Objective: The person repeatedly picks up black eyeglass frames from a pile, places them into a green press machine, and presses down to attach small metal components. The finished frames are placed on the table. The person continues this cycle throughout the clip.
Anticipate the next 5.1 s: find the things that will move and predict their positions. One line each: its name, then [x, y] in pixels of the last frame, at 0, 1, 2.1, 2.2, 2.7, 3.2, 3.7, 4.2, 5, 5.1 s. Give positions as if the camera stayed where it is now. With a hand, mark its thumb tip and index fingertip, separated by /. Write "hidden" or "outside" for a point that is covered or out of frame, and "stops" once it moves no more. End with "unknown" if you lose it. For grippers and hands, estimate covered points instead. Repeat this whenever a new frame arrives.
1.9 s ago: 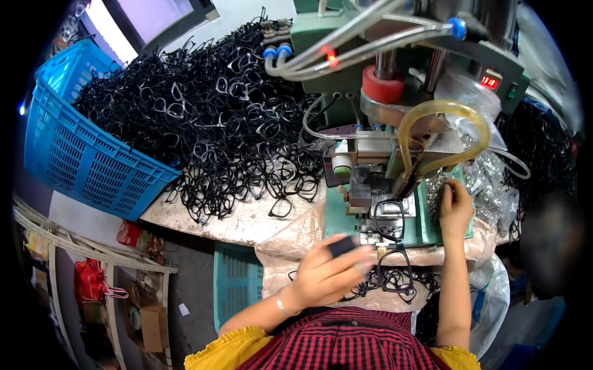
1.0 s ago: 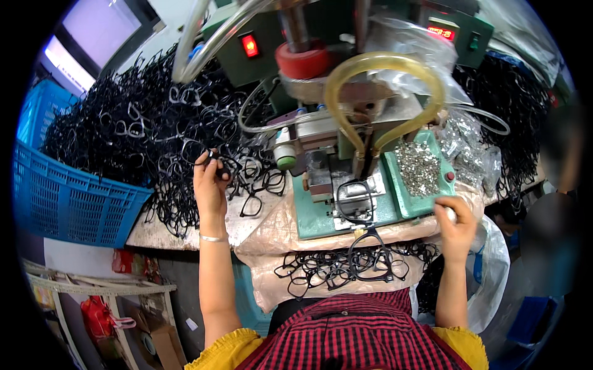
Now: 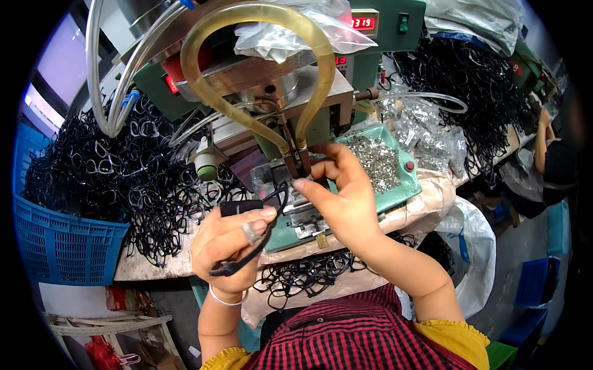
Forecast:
black eyeglass frame: [255, 236] [198, 207] [198, 203] [192, 188] [241, 241] [319, 232] stops
translucent grey eyeglass frame: hidden hidden hidden hidden hidden hidden hidden hidden [201, 199] [184, 223]
left hand: [257, 227]/[250, 229] [215, 226]/[208, 210] [186, 216]/[181, 204] [193, 197]/[186, 184] [259, 238]/[259, 236] [315, 246]/[321, 241] [212, 243]/[208, 239] [203, 184]/[203, 182] [196, 205]/[194, 195] [185, 230]/[184, 216]
right hand: [304, 188]/[314, 148] [365, 167]/[360, 159] [305, 186]/[318, 169] [303, 186]/[316, 166] [345, 180]/[335, 158] [377, 157]/[378, 155] [408, 163]/[405, 157] [365, 165]/[364, 158] [318, 177]/[331, 142] [310, 183]/[321, 141]

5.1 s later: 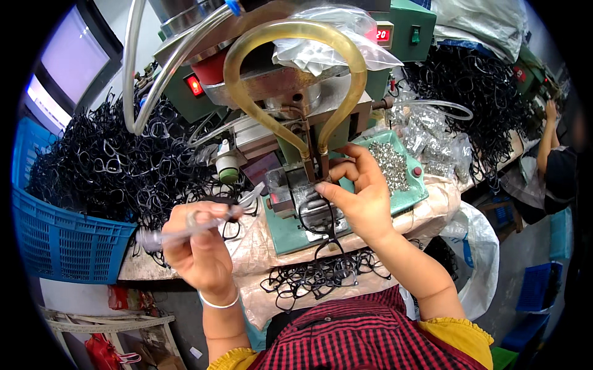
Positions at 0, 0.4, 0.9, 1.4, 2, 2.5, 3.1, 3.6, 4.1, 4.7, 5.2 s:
translucent grey eyeglass frame: [204, 225] [322, 245] [326, 238] [328, 237] [328, 237] [328, 237] hidden hidden hidden hidden hidden
black eyeglass frame: hidden hidden hidden hidden [198, 213] [206, 227] [327, 235] [327, 238] [327, 238] [327, 238] hidden
black eyeglass frame: hidden hidden hidden hidden hidden hidden hidden hidden hidden [175, 176] [225, 261]
left hand: [203, 232]/[203, 219] [317, 254]/[322, 245] [324, 259]/[328, 250] [210, 195]/[202, 197] [193, 204]/[193, 206] [200, 237]/[202, 218] [324, 251]/[328, 243] [199, 279]/[187, 263] [190, 213]/[181, 214] [183, 176]/[178, 176] [233, 275]/[231, 254]
right hand: [322, 188]/[332, 147] [368, 176]/[372, 162] [372, 163]/[373, 155] [368, 159]/[366, 152] [395, 210]/[394, 202] [321, 187]/[329, 153] [385, 177]/[387, 168] [419, 166]/[414, 158] [385, 172]/[385, 164] [337, 177]/[344, 155] [322, 195]/[333, 157]

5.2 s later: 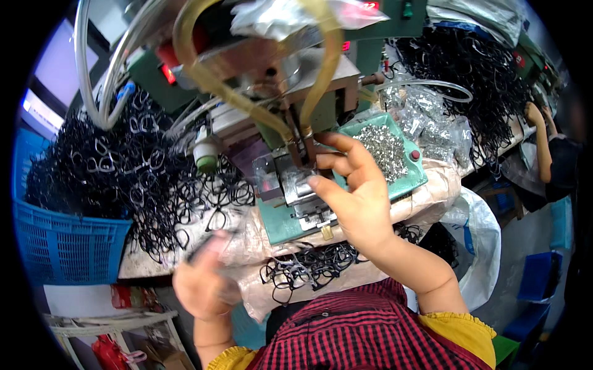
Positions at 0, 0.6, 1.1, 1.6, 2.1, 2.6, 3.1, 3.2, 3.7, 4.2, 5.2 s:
black eyeglass frame: [211, 254] [318, 224] [318, 225] [318, 225] [318, 225] [318, 225] hidden hidden hidden hidden hidden
black eyeglass frame: hidden hidden hidden hidden [186, 185] [182, 213] [292, 222] [320, 223] [330, 223] [322, 223] [322, 223]
left hand: [219, 270]/[216, 247] [323, 270]/[320, 267] [271, 285]/[271, 279] [219, 190]/[219, 174] [168, 179]/[170, 172] [184, 226]/[172, 208] [302, 244]/[303, 241] [321, 236]/[328, 225] [327, 234]/[331, 223] [223, 229]/[220, 227] [333, 305]/[342, 293]
right hand: [312, 180]/[322, 140] [377, 157]/[380, 147] [392, 146]/[388, 138] [373, 145]/[373, 138] [358, 164]/[352, 146] [311, 171]/[320, 134] [390, 162]/[387, 148] [384, 160]/[387, 155] [399, 143]/[399, 144] [375, 146]/[376, 136] [320, 162]/[320, 149]

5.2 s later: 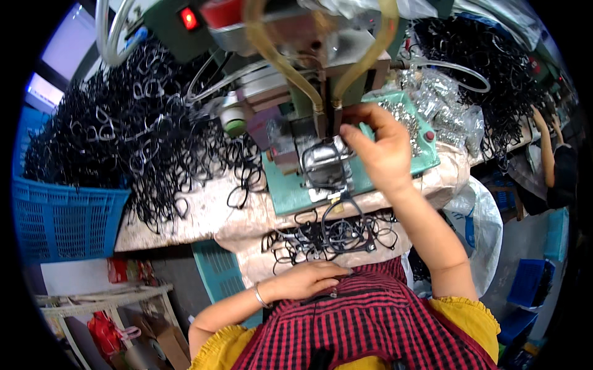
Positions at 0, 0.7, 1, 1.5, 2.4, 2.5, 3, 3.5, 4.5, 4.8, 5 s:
black eyeglass frame: hidden [167, 156] [328, 230] [344, 191] [340, 197] [340, 197] [340, 197] hidden hidden hidden hidden
black eyeglass frame: hidden hidden hidden hidden hidden hidden [215, 152] [189, 127] [338, 196] stops
left hand: [337, 283]/[347, 271] [178, 120]/[200, 96] [329, 192]/[345, 213] [352, 164]/[367, 183] [209, 150]/[202, 154] [215, 171]/[209, 169] [226, 154]/[225, 153] [192, 140]/[189, 120] [198, 179]/[194, 170] [225, 150]/[223, 139] [199, 124]/[196, 117]
right hand: [342, 130]/[343, 117] [331, 136]/[346, 104] [408, 162]/[416, 148] [391, 133]/[395, 128] [408, 131]/[408, 124] [412, 141]/[413, 133] [355, 121]/[354, 110] [332, 138]/[341, 106] [422, 130]/[421, 127] [385, 117]/[385, 110] [399, 126]/[399, 119]

